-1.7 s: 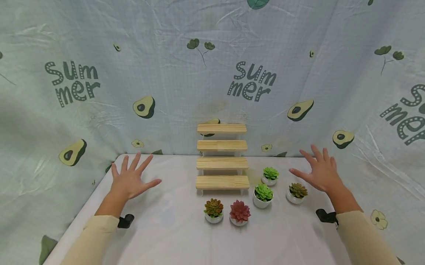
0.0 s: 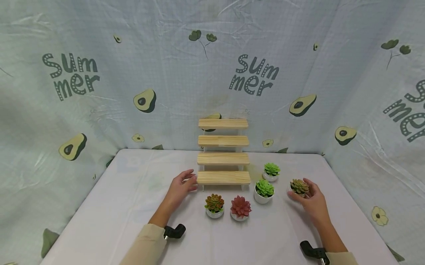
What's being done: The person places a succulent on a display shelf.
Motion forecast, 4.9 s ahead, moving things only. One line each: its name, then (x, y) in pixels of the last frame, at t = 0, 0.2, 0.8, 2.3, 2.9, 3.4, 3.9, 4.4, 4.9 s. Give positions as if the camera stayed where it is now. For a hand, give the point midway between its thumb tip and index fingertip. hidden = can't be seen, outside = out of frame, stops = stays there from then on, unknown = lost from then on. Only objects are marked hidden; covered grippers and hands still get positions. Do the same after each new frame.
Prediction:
olive-green succulent in round white pot: (299, 189) (299, 189) (298, 189) (287, 168) (268, 156) (252, 145) (242, 134) (232, 125) (223, 118)
right hand: (295, 184) (295, 185) (295, 188) (283, 169) (264, 157) (248, 147) (238, 136) (229, 126) (220, 120)

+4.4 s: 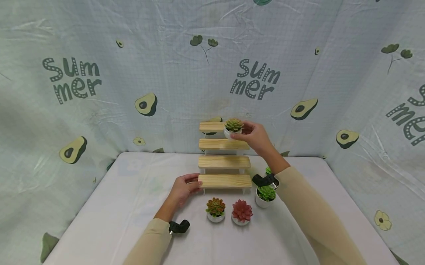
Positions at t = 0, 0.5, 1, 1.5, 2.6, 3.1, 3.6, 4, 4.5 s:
olive-green succulent in round white pot: (233, 128) (225, 121) (219, 119) (215, 117) stops
right hand: (230, 129) (221, 123) (215, 119) (211, 120) (213, 120) (227, 123) (240, 135) (253, 150) (263, 168)

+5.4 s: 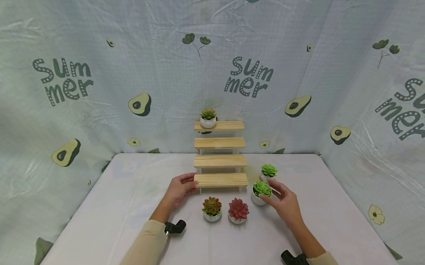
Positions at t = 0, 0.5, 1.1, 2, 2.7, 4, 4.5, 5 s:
green succulent in tall white pot: (262, 193) (262, 192) (262, 193) (261, 193) (258, 187) (252, 165) (249, 153) (243, 144)
right hand: (262, 188) (260, 191) (259, 191) (258, 191) (254, 184) (250, 163) (247, 151) (241, 143)

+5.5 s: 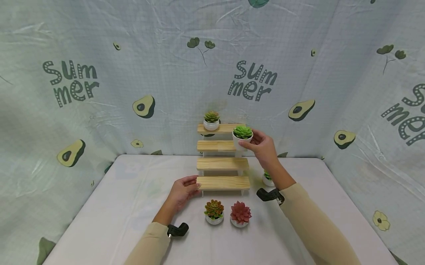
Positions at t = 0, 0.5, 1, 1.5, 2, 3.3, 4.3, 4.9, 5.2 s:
green succulent in tall white pot: (242, 136) (241, 129) (238, 121) (237, 117) stops
right hand: (241, 135) (238, 128) (236, 120) (234, 115) (233, 115) (232, 117) (239, 120) (251, 132) (257, 140)

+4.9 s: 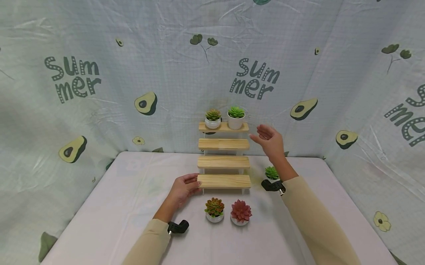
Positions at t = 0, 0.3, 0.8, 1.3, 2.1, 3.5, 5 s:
right hand: (252, 130) (258, 138) (265, 158) (267, 168) (269, 173) (269, 176) (263, 169)

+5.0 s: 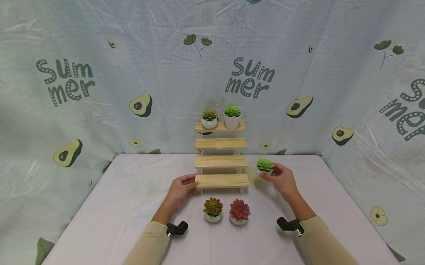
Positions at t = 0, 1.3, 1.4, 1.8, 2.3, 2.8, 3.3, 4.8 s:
bright green succulent in round white pot: (264, 168) (247, 156) (244, 154) (238, 152) (232, 149) (225, 144) (220, 141) (210, 136)
right hand: (260, 168) (243, 157) (241, 156) (235, 153) (229, 150) (222, 147) (216, 143) (206, 138)

